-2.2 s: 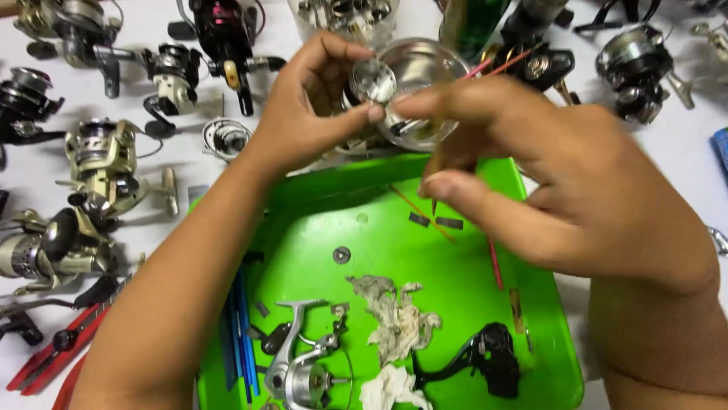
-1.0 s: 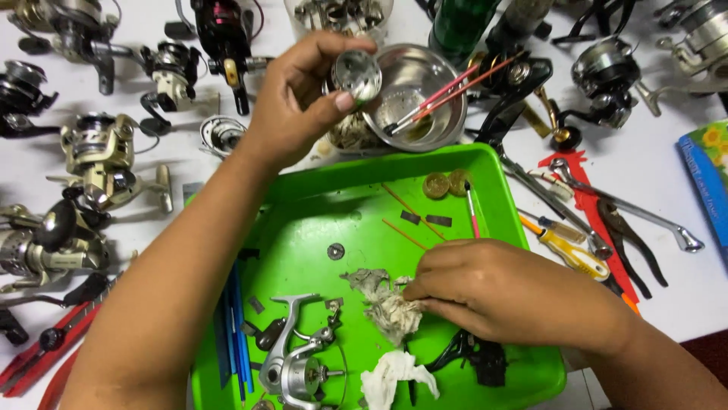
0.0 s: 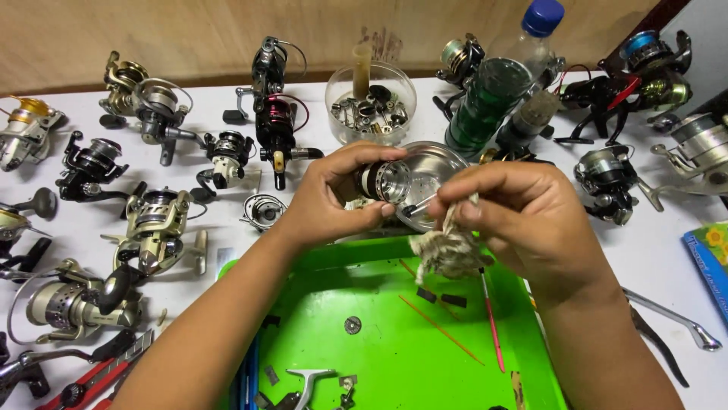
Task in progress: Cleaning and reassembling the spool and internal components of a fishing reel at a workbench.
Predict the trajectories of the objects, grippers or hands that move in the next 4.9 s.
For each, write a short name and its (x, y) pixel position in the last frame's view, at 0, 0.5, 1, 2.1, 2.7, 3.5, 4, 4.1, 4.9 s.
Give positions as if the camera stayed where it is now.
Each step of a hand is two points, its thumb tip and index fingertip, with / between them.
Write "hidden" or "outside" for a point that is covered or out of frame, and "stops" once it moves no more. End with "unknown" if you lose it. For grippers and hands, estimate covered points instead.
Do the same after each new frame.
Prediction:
black and silver reel spool: (384, 181) (390, 185) (395, 187) (392, 180) (401, 190) (394, 174) stops
dirty gray crumpled tissue: (449, 247) (436, 235) (426, 226) (411, 246) (422, 239) (402, 229) stops
left hand: (394, 205)/(401, 156) (400, 215)/(404, 157) (402, 217)/(405, 166) (399, 208)/(403, 160) (404, 218)/(411, 172) (399, 196)/(401, 151) (402, 197)/(402, 149) (398, 195)/(395, 138) (399, 199)/(402, 155)
right hand: (461, 215)/(446, 192) (431, 196)/(410, 174) (428, 203)/(413, 189) (414, 212)/(401, 196) (420, 212)/(413, 207) (414, 201)/(393, 190) (411, 195)/(402, 188) (412, 196)/(406, 186) (413, 200)/(403, 194)

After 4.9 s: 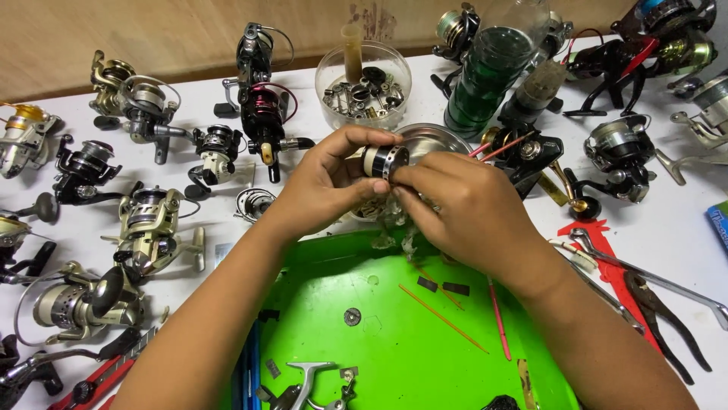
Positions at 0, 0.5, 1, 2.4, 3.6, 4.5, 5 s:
dirty gray crumpled tissue: (392, 222) (405, 222) (430, 190) (411, 216) (415, 198) (420, 197) (490, 221)
left hand: (388, 187)/(389, 139) (384, 180)/(396, 153) (383, 187)/(397, 153) (391, 188)/(399, 151) (372, 172)/(396, 142) (393, 179)/(404, 147) (382, 174)/(397, 147)
right hand: (402, 186)/(391, 180) (417, 183)/(404, 184) (437, 168)/(433, 161) (419, 193)/(403, 181) (414, 175)/(418, 166) (425, 167)/(422, 152) (471, 160)/(482, 151)

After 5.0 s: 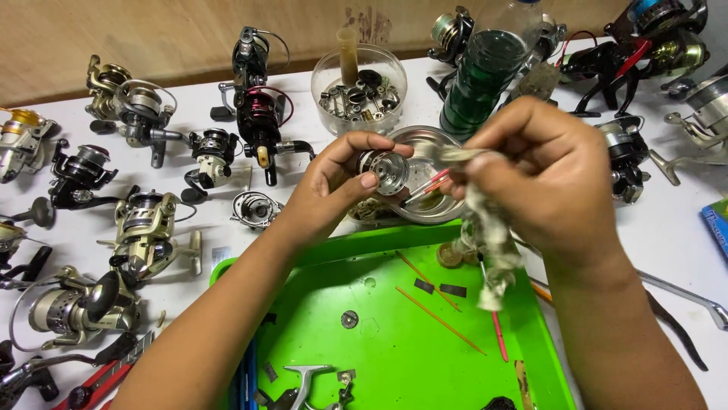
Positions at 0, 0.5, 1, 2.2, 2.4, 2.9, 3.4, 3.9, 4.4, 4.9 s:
black and silver reel spool: (383, 171) (386, 172) (383, 173) (384, 174) (383, 169) (365, 194) (364, 203) (357, 201) (355, 199) (346, 193)
dirty gray crumpled tissue: (483, 222) (408, 223) (407, 228) (405, 223) (400, 217) (409, 247) (408, 253) (401, 242) (397, 234) (387, 225)
long thin orange stick: (441, 321) (441, 321) (441, 321) (441, 321) (441, 321) (441, 321) (441, 321) (422, 330) (399, 341) (402, 197)
left hand: (376, 176)/(391, 150) (386, 185)/(397, 154) (385, 187)/(390, 153) (394, 200)/(388, 157) (389, 192)/(385, 148) (372, 191)/(379, 177) (397, 217)/(391, 209) (387, 216)/(383, 209) (385, 212)/(381, 209) (376, 202)/(374, 200)
right hand: (464, 162)/(476, 153) (416, 204)/(399, 193) (404, 206)/(391, 191) (400, 188)/(397, 198) (400, 188)/(398, 191) (415, 206)/(410, 197) (415, 217)/(428, 195) (418, 310)/(437, 304) (415, 356)/(387, 340) (409, 206)/(390, 174)

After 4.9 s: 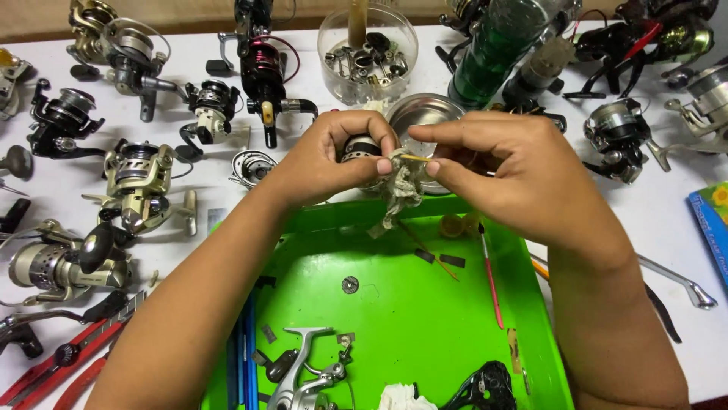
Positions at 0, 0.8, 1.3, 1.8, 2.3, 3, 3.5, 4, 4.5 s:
black and silver reel spool: (361, 151) (363, 139) (367, 140) (378, 132) (407, 141) stops
dirty gray crumpled tissue: (402, 187) (408, 164) (408, 160) (413, 156) (425, 162) (428, 175) (421, 174) (419, 176) (419, 183)
long thin orange stick: (419, 158) (449, 155) (470, 152) hidden hidden hidden hidden hidden hidden
left hand: (391, 162)/(389, 160) (399, 142)/(403, 133) (408, 143)/(409, 131) (368, 104)/(397, 91) (405, 133)/(417, 121) (416, 139)/(426, 120) (414, 139)/(425, 117) (406, 133)/(421, 119) (408, 143)/(420, 124)
right hand: (429, 166)/(410, 133) (434, 144)/(424, 131) (430, 142)/(417, 135) (430, 138)/(430, 124) (443, 148)/(424, 135) (447, 152)/(428, 141) (444, 158)/(427, 136) (447, 151)/(420, 144) (454, 165)/(433, 155)

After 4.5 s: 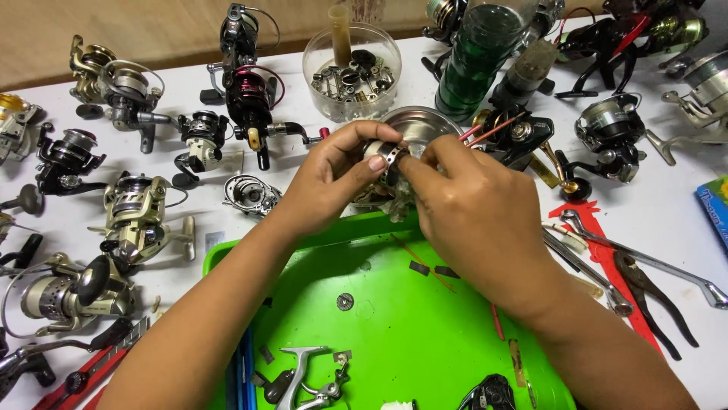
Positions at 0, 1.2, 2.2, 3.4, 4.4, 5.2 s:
black and silver reel spool: (386, 159) (383, 160) (386, 157) (362, 155) (386, 163) (384, 152)
dirty gray crumpled tissue: (398, 199) (391, 205) (399, 203) (398, 184) (394, 213) (391, 205)
left hand: (383, 161)/(396, 141) (378, 151)/(393, 142) (386, 156)/(397, 143) (350, 141)/(362, 132) (389, 160)/(401, 140) (381, 156)/(395, 110)
right hand: (433, 179)/(410, 171) (421, 186)/(395, 177) (433, 183)/(407, 167) (426, 173)/(402, 154) (412, 173)/(410, 183) (428, 188)/(397, 166)

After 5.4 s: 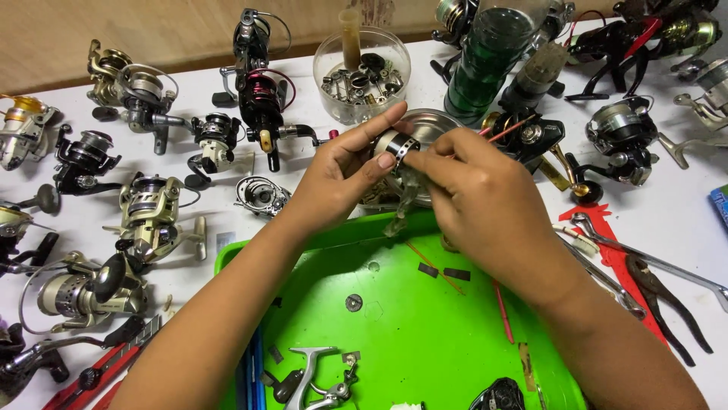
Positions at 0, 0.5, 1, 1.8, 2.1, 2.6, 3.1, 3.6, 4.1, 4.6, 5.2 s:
black and silver reel spool: (395, 149) (395, 150) (390, 148) (392, 148) (399, 151) (396, 156) (382, 173) (398, 162) (389, 158) (395, 162) (402, 166)
dirty gray crumpled tissue: (405, 199) (408, 193) (405, 193) (404, 194) (413, 194) (417, 201) (395, 210) (409, 201) (409, 185) (406, 206) (412, 209)
left hand: (393, 158)/(402, 107) (388, 155)/(406, 114) (376, 152)/(395, 118) (378, 151)/(395, 120) (394, 165)/(398, 132) (384, 152)/(404, 134) (378, 136)/(400, 158) (384, 148)/(395, 139) (372, 150)/(390, 131) (388, 164)/(396, 138) (394, 172)/(404, 139)
right hand: (430, 178)/(406, 155) (442, 183)/(407, 153) (442, 179)/(402, 154) (445, 177)/(411, 146) (455, 182)/(422, 144) (450, 167)/(418, 146) (414, 170)/(400, 169) (439, 182)/(420, 167) (450, 175)/(420, 163) (440, 192)/(419, 174) (444, 209)/(438, 198)

